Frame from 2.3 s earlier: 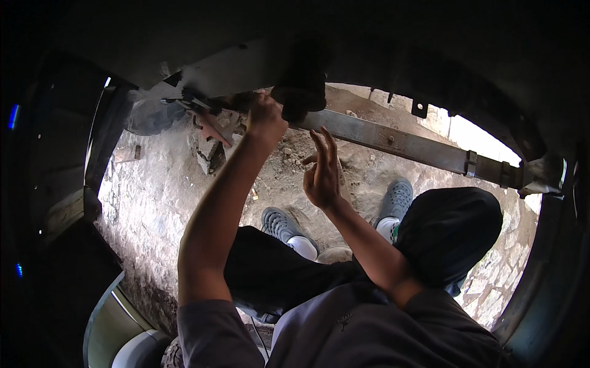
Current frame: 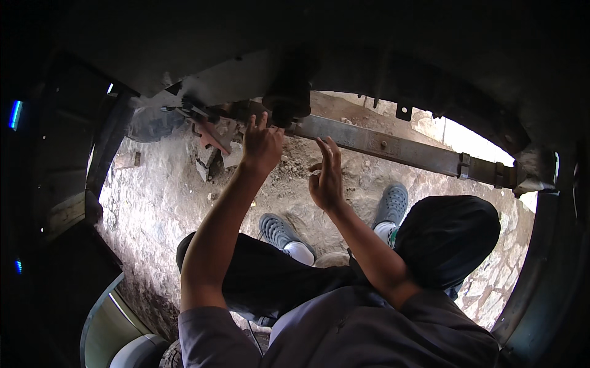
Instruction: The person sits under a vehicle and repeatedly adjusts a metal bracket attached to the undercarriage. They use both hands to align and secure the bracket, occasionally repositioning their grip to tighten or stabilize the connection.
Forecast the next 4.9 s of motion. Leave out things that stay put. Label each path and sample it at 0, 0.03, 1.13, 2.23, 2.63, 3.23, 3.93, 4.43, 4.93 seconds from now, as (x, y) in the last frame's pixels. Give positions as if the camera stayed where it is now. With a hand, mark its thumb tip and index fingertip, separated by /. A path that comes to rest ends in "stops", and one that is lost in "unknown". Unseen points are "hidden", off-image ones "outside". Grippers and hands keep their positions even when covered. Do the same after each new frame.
left hand: (277, 133)/(278, 120) (277, 134)/(278, 120) (273, 124)/(276, 114) (285, 122)/(276, 115) (286, 123)/(280, 112) (277, 113)/(274, 107) (279, 126)/(280, 114) (280, 128)/(280, 113) (278, 122)/(280, 109)

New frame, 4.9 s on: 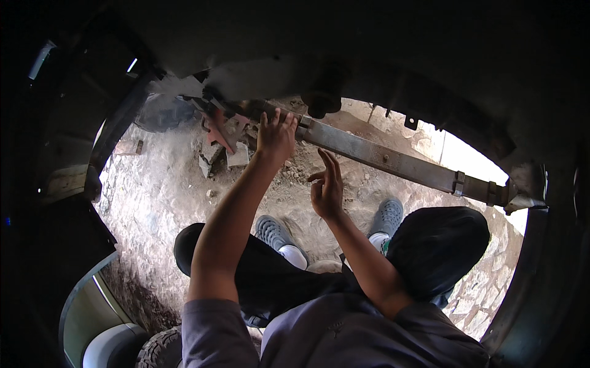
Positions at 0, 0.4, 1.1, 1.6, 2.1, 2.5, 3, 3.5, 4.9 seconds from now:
small brown piece of sandpaper: hidden hidden hidden hidden hidden hidden (294, 172) (316, 173) (315, 142)
left hand: (290, 130)/(293, 118) (291, 137)/(292, 124) (293, 124)/(294, 114) (289, 132)/(292, 123) (287, 140)/(291, 128) (287, 139)/(290, 130) (283, 182)/(289, 167) (307, 192)/(308, 170) (288, 163)/(299, 163)
right hand: (322, 182)/(322, 150) (323, 180)/(322, 150) (315, 185)/(317, 149) (329, 187)/(331, 152) (323, 185)/(328, 149) (326, 183)/(332, 148) (305, 180)/(301, 168) (325, 162)/(316, 160) (320, 145)/(310, 135)

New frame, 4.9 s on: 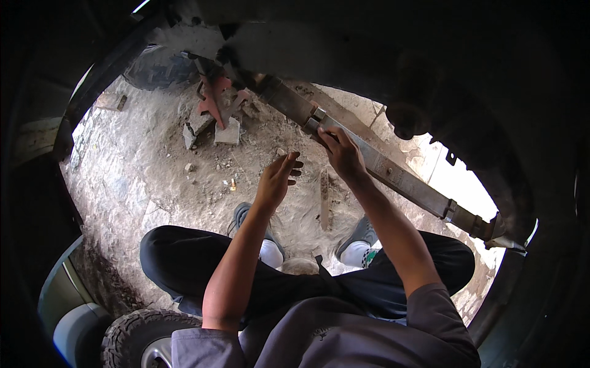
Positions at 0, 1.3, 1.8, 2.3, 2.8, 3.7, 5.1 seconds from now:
small brown piece of sandpaper: (322, 136) (314, 122) (306, 117) (298, 115) (298, 113) (300, 119) (302, 113)
left hand: (291, 153)/(300, 154) (293, 147)/(297, 153) (285, 139)/(289, 145) (276, 107)/(274, 121) (281, 99)/(277, 109) (281, 102)/(276, 114) (282, 102)/(281, 114)
right hand: (325, 141)/(319, 128) (314, 122)/(314, 111) (304, 114)/(306, 112) (305, 111)/(303, 112) (306, 107)/(306, 111) (306, 113)/(305, 106) (308, 108)/(305, 101)

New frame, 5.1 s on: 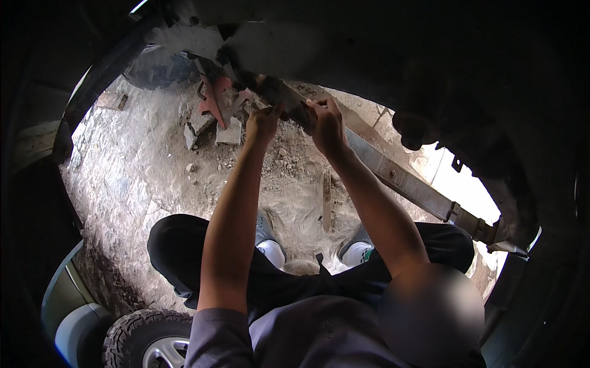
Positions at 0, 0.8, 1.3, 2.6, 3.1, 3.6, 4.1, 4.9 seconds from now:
left hand: (284, 103)/(282, 114) (282, 103)/(282, 118) (283, 104)/(290, 127) (277, 106)/(282, 122) stops

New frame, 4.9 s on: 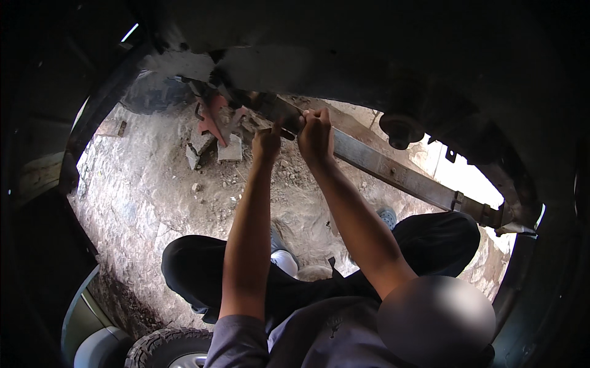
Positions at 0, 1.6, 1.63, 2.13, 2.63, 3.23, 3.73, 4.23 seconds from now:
right hand: (305, 117)/(305, 119) (307, 130)/(305, 124) (306, 128)/(304, 123) (304, 120)/(302, 115) (298, 122)/(296, 120) (299, 121)/(298, 121) (299, 125)/(298, 122) (296, 130)/(296, 126)

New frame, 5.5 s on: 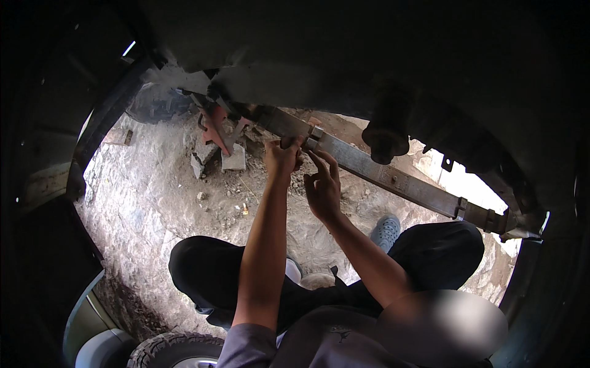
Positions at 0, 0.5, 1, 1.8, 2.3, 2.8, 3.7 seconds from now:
left hand: (301, 136)/(287, 140) (300, 134)/(288, 139) (300, 133)/(284, 136) (304, 134)/(295, 142) (299, 130)/(292, 139) (302, 138)/(294, 144) (288, 133)/(282, 138)
right hand: (310, 175)/(312, 152) (317, 178)/(318, 156) (318, 180)/(329, 154) (323, 185)/(336, 157) (323, 189)/(328, 160) (327, 188)/(334, 157) (332, 185)/(345, 155)

